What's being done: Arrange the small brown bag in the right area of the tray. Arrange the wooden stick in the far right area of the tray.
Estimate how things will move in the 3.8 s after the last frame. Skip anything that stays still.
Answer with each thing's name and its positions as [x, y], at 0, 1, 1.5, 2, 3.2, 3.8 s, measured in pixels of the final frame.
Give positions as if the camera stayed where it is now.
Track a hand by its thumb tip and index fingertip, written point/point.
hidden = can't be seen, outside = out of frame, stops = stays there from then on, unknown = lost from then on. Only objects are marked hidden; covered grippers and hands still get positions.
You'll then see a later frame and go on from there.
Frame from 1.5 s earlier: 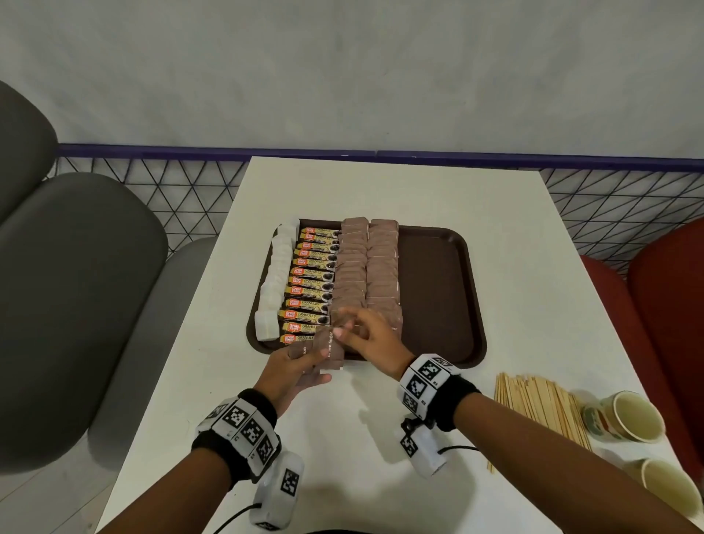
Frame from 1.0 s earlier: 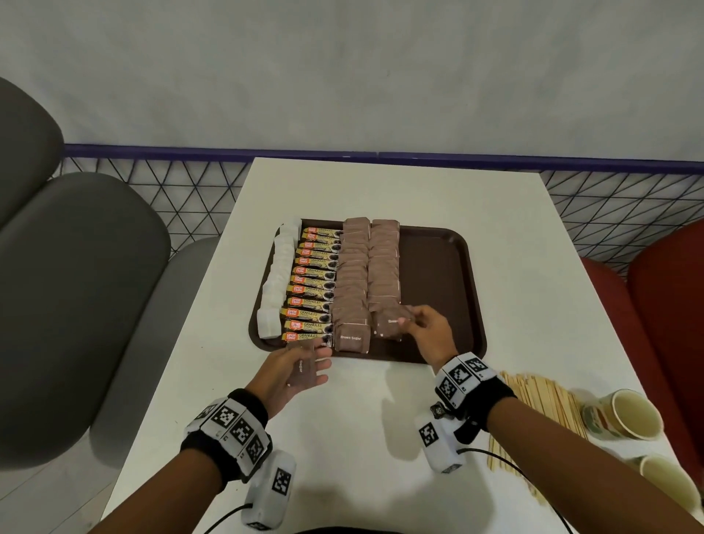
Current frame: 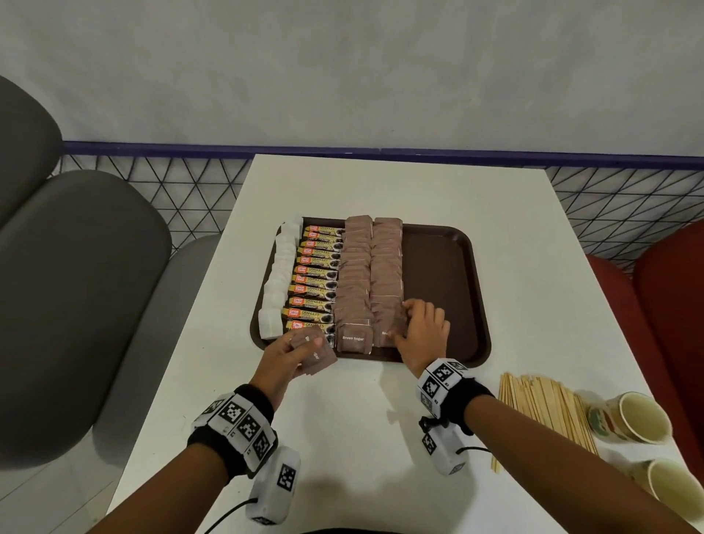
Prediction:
brown sugar packet: [316, 351] [391, 332] [387, 340] stops
bunch of wooden stir sticks: [546, 416] [546, 416] [546, 416] [546, 416] [508, 393] [505, 393]
left hand: [319, 340]/[322, 331] [309, 342]/[312, 329] [318, 350]/[320, 337] [383, 384]/[395, 371] [461, 398]/[454, 359] [453, 395]/[449, 370]
right hand: [391, 326]/[405, 307] [399, 327]/[403, 325] [391, 331]/[399, 325] [465, 349]/[485, 337] [494, 412]/[510, 395] [503, 410]/[510, 395]

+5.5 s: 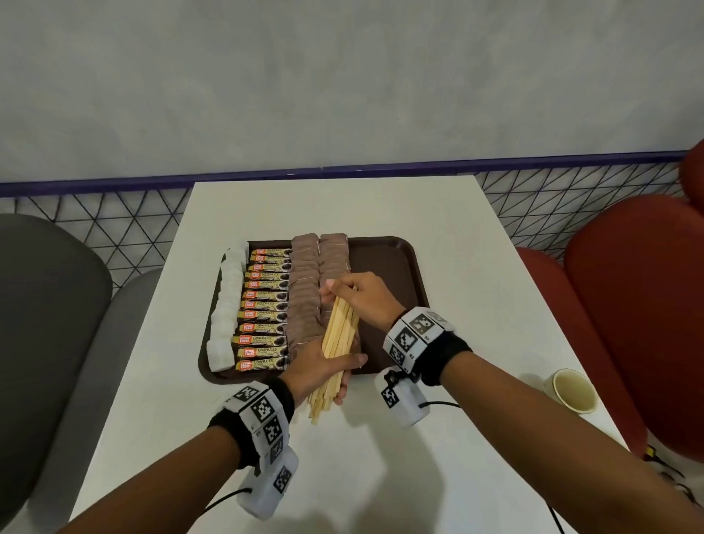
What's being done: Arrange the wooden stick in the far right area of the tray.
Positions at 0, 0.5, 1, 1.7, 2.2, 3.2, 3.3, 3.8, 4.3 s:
bunch of wooden stir sticks: [334, 350] [312, 305] [303, 273] [308, 287] [310, 301] [327, 287] [343, 299] [385, 307] [400, 295]
left hand: [365, 359]/[356, 352] [337, 307]/[332, 303] [330, 284]/[322, 277] [334, 301]/[325, 289] [338, 307]/[333, 297] [348, 293]/[344, 290] [362, 310]/[360, 310] [394, 312]/[400, 314] [406, 311]/[406, 308]
right hand: [328, 279]/[322, 293] [370, 267]/[359, 263] [338, 279]/[298, 289] [315, 208]/[303, 189] [316, 247]/[301, 229] [347, 280]/[347, 268] [347, 276]/[346, 269] [378, 288]/[373, 290] [412, 287]/[408, 299]

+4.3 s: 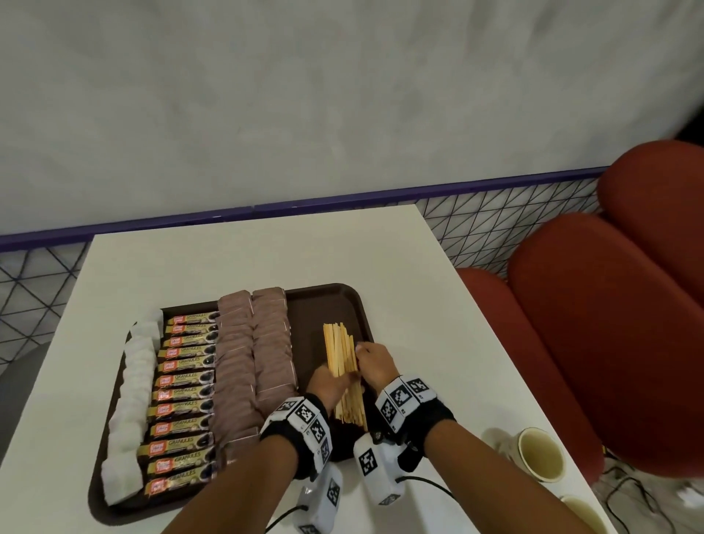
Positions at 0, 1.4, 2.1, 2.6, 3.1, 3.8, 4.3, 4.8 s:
left hand: [357, 376]/[356, 370] [320, 387]/[321, 378] [293, 360]/[310, 354] [289, 343]/[306, 331] [288, 342]/[308, 324] [298, 345]/[320, 319] [302, 346]/[325, 329] [319, 349]/[344, 330]
right hand: [360, 348]/[356, 364] [340, 362]/[333, 352] [338, 387]/[317, 389] [330, 429]/[311, 420] [330, 430]/[308, 412] [335, 432]/[320, 418] [347, 431]/[332, 416] [362, 434]/[345, 404]

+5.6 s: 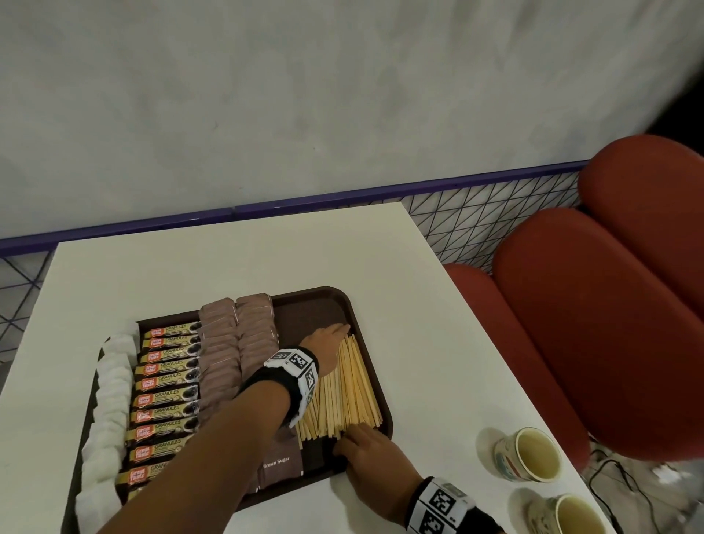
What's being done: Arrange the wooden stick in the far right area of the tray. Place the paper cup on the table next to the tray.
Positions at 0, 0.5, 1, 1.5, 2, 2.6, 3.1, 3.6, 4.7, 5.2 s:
bunch of wooden stir sticks: [340, 389] [337, 386] [334, 386] [330, 384] [253, 297] stops
dark brown serving tray: [236, 395] [236, 395] [236, 395] [236, 395] [242, 401] [216, 359] [177, 307] [173, 304] stops
printed paper cup: [528, 456] [528, 456] [528, 456] [528, 456] [528, 456] hidden hidden hidden [539, 459] [474, 434]
printed paper cup: [567, 516] [567, 516] [567, 516] [567, 516] hidden hidden hidden hidden outside [541, 484]
left hand: [324, 351]/[345, 320] [306, 347]/[324, 329] [293, 341]/[310, 327] [284, 331]/[299, 326] [86, 457]/[89, 418] [44, 492]/[42, 453] [28, 418]/[30, 390] [21, 411]/[21, 381] [527, 496]/[535, 464] [465, 443]/[457, 421]
right hand: [351, 462]/[338, 463] [336, 458]/[318, 443] [325, 454]/[307, 437] [349, 429]/[322, 409] [376, 406]/[378, 368] [354, 397]/[355, 363] [301, 335]/[300, 314] [297, 332]/[298, 318] outside/[586, 457] [522, 496]/[526, 443]

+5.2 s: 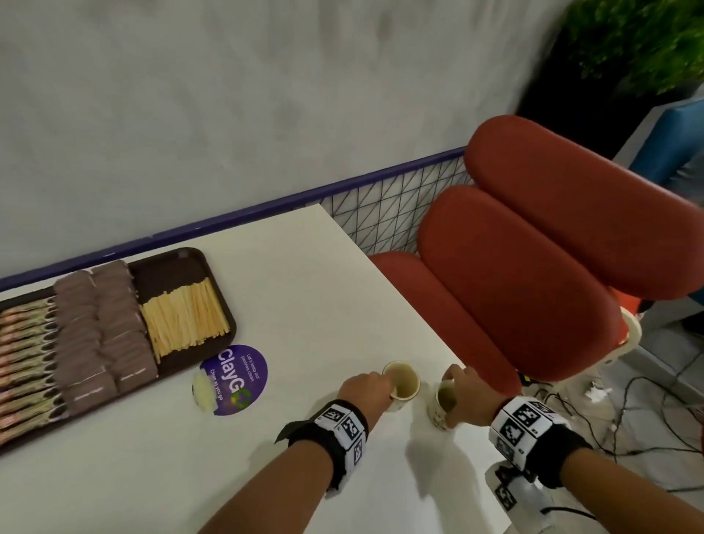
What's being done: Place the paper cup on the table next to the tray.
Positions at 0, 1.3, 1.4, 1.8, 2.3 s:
printed paper cup: [399, 384] [237, 294] [239, 295] [236, 287] [237, 288]
printed paper cup: [445, 403] [220, 258] [220, 258] [215, 254] [215, 255]
left hand: [391, 393]/[384, 378] [245, 301]/[227, 285] [247, 303]/[229, 281] [247, 293]/[229, 276] [248, 295]/[232, 278]
right hand: [444, 423]/[443, 381] [228, 273]/[221, 238] [229, 270]/[226, 238] [224, 263]/[222, 241] [223, 266]/[221, 241]

